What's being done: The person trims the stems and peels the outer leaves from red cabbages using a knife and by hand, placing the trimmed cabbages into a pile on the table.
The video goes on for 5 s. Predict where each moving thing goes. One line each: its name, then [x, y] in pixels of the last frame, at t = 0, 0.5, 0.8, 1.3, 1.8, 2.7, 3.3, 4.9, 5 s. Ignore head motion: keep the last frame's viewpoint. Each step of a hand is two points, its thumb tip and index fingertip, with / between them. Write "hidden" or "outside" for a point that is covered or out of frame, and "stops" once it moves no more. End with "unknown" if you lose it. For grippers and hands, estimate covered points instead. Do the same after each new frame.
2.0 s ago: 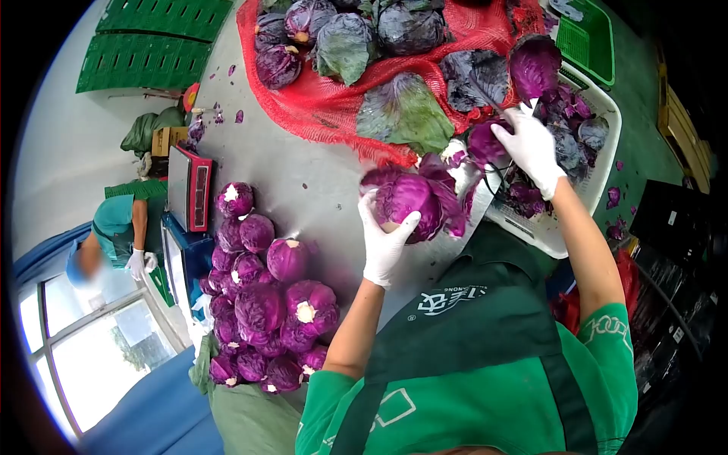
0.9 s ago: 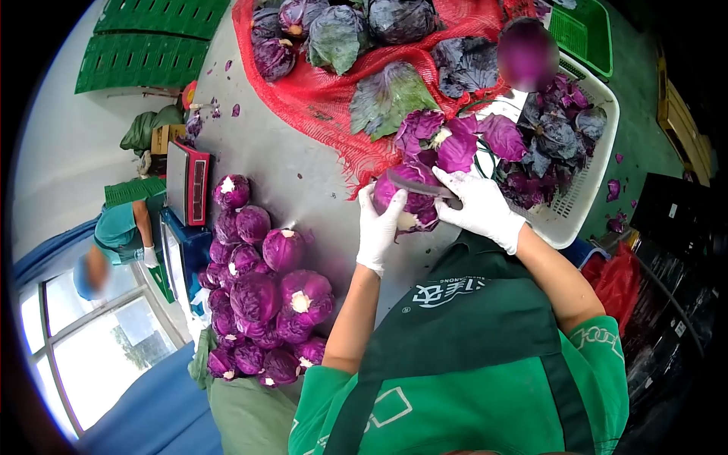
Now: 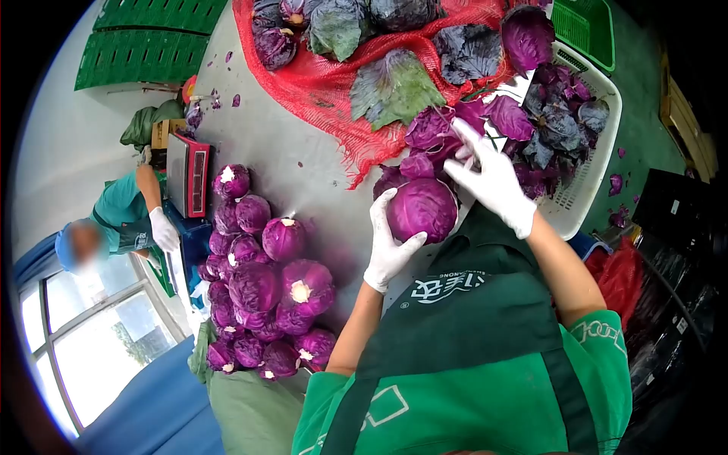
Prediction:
large red cabbage: [422, 210] [412, 209] [413, 210] [406, 206] [396, 199] [391, 196] [390, 197] [398, 227] [396, 228]
knife: [425, 181] [426, 186] [426, 189] [437, 185] [403, 189] [405, 188] [406, 188] [396, 210] [407, 184]
left hand: [425, 234]/[390, 191] [386, 196]/[390, 185] [393, 202]/[389, 189] [379, 204]/[371, 187] [381, 186]/[363, 171] [370, 180]/[360, 170] [384, 187]/[357, 177] [418, 244]/[374, 205] [404, 250]/[370, 209]
right hand: [447, 168]/[457, 124] [438, 213]/[439, 169] [449, 203]/[452, 194] [431, 204]/[437, 178] [417, 207]/[402, 175] [456, 212]/[454, 200] [407, 205]/[412, 194] [408, 220]/[400, 199] [417, 200]/[415, 183]

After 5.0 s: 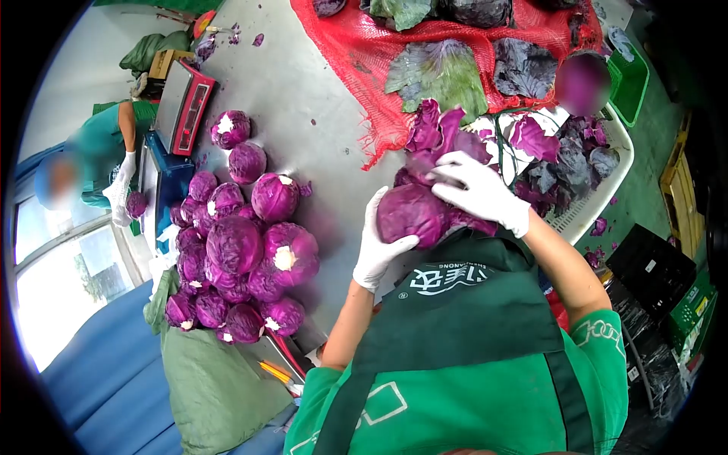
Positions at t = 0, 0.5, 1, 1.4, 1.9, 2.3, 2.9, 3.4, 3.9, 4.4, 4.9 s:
large red cabbage: [412, 216] [372, 194] [368, 197] [381, 198] [381, 202] [368, 205] [245, 148] [190, 156] [200, 159] [210, 162] [210, 162]
red cabbage with dark outer leaves: [402, 9] [402, 9] [402, 9] [402, 9] [402, 9] [402, 9] [402, 9] [402, 9] [402, 9] outside outside
knife: [432, 174] [398, 179] [501, 88] [397, 143] [374, 157] [482, 77] [397, 133] [472, 155] [537, 182] [584, 207] [579, 187]
left hand: [418, 240]/[386, 188] [336, 212]/[354, 173] [322, 208]/[356, 170] [339, 202]/[387, 170] [359, 193]/[413, 179] [367, 194]/[408, 182] [217, 163]/[234, 126] [205, 146]/[175, 155] [206, 89]/[189, 91] outside outside
right hand: [440, 193]/[440, 176] [406, 210]/[405, 141] [501, 105]/[518, 78] [406, 179]/[411, 153] [393, 186]/[395, 147] [491, 113]/[488, 76] [394, 158]/[379, 140] [413, 158]/[395, 144] [570, 172]/[567, 157] [577, 192]/[576, 179] [564, 177]/[562, 160]

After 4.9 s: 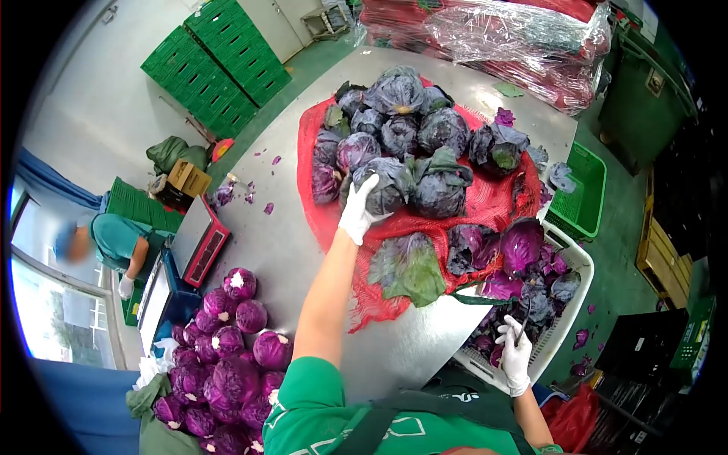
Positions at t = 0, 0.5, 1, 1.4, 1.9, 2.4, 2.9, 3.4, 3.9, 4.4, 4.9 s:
red cabbage with dark outer leaves: [381, 187] [408, 330] [402, 331] [384, 339] [394, 335] [401, 334] [368, 356] [404, 342] [411, 341] [404, 349] [405, 344]
knife: [520, 332] [479, 322] [434, 309] [429, 322] [422, 338] [422, 323] [471, 328] [525, 330] [419, 338] [457, 298] [431, 322]
bunch of dark outer cabbage leaves: hidden hidden hidden [420, 282] [416, 288] [416, 288] [455, 285] [506, 318] [524, 317] stops
left hand: [376, 178]/[379, 171] [397, 337]/[397, 310] [423, 342]/[410, 316] [382, 344]/[373, 315] [405, 349]/[384, 311] [411, 348]/[390, 311] [378, 374]/[349, 338] [417, 361]/[384, 325] [424, 362]/[402, 321] [415, 367]/[388, 332] [416, 366]/[386, 327]
right hand: [506, 329]/[504, 316] [412, 353]/[433, 306] [439, 316]/[440, 308] [428, 296]/[446, 283] [423, 362]/[429, 349] [421, 340]/[427, 328] [463, 323]/[467, 319] [513, 325]/[505, 326] [430, 358]/[436, 332] [458, 313]/[459, 303] [427, 336]/[434, 326]

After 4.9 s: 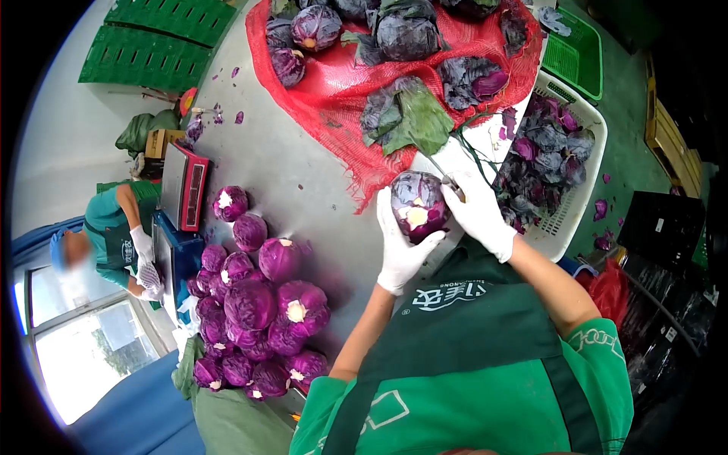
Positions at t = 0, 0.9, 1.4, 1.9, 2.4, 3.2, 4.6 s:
red cabbage with dark outer leaves: [417, 206] [433, 199] [422, 202] [429, 198] [433, 198] [430, 198] [414, 216]
knife: [441, 173] [430, 185] [491, 129] [465, 147] [466, 180] [438, 172] [414, 208]
left hand: [437, 231]/[390, 190] [450, 222]/[410, 175] [434, 230]/[400, 176] [448, 225]/[395, 180] [445, 207]/[410, 174] [440, 214]/[405, 180] [436, 236]/[397, 195]
right hand: [442, 190]/[447, 177] [449, 202]/[453, 172] [481, 157]/[486, 138] [447, 167]/[445, 156] [478, 205]/[481, 190] [461, 192]/[459, 182] [435, 223]/[430, 190]

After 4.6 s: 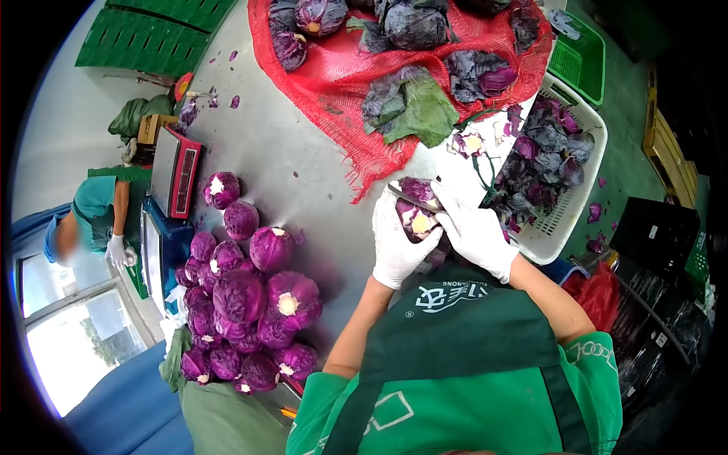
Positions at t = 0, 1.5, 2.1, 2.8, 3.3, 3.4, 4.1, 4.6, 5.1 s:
red cabbage with dark outer leaves: [416, 208] [420, 207] [417, 199] [428, 184] [432, 191] [425, 190] [418, 192] [427, 182] [430, 182]
knife: [416, 200] [441, 186] [419, 169] [447, 148] [463, 137] [459, 129] [418, 159] [488, 135] [462, 194]
left hand: [438, 230]/[399, 186] [442, 230]/[396, 184] [432, 234]/[394, 181] [448, 209]/[399, 161] [453, 211]/[403, 168] [449, 210]/[393, 172] [431, 218]/[392, 163] [446, 203]/[402, 156] [449, 202]/[405, 155]
right hand: [438, 216]/[434, 183] [440, 205]/[442, 181] [429, 204]/[436, 170] [467, 188]/[467, 159] [470, 151]/[467, 146] [462, 151]/[462, 147] [437, 185]/[439, 149] [488, 159]/[488, 144] [487, 213]/[484, 209]

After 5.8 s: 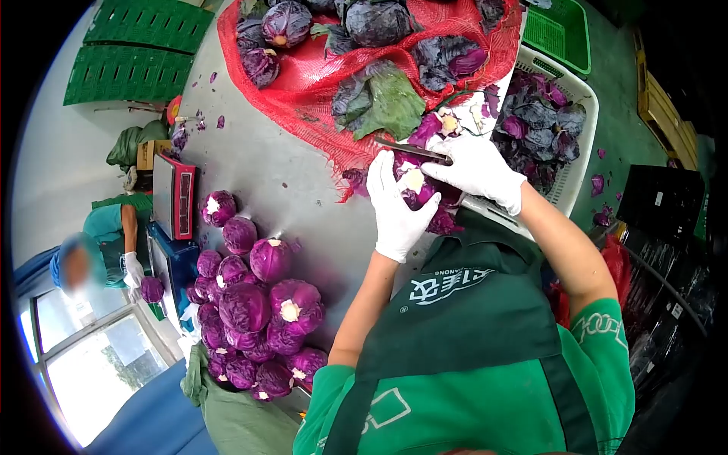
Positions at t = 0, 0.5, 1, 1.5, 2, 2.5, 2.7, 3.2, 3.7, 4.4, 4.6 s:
red cabbage with dark outer leaves: [414, 180] [411, 184] [389, 197] [394, 188] [410, 188] [415, 188] [414, 187] [409, 197] [409, 193] [409, 211] [409, 214]
knife: [414, 151] [430, 132] [439, 110] [444, 137] [448, 164] [428, 161] [438, 162] [414, 168] [414, 151] [413, 130] [392, 190]
left hand: [434, 198]/[389, 154] [425, 203]/[376, 162] [398, 204]/[358, 176] [389, 196]/[361, 168] [405, 191]/[381, 169] [422, 191]/[385, 170] [418, 189]/[383, 168] [401, 201]/[386, 170] [401, 201]/[390, 166] [419, 215]/[371, 192] [424, 218]/[376, 195]
right hand: [429, 168]/[441, 161] [443, 155]/[449, 140] [444, 135]/[444, 117] [482, 143]/[481, 130] [441, 181]/[443, 167] [446, 182]/[450, 177] [447, 178]/[452, 178] [422, 185]/[423, 161] [428, 168]/[430, 141] [421, 153]/[427, 139] [409, 208]/[399, 176]

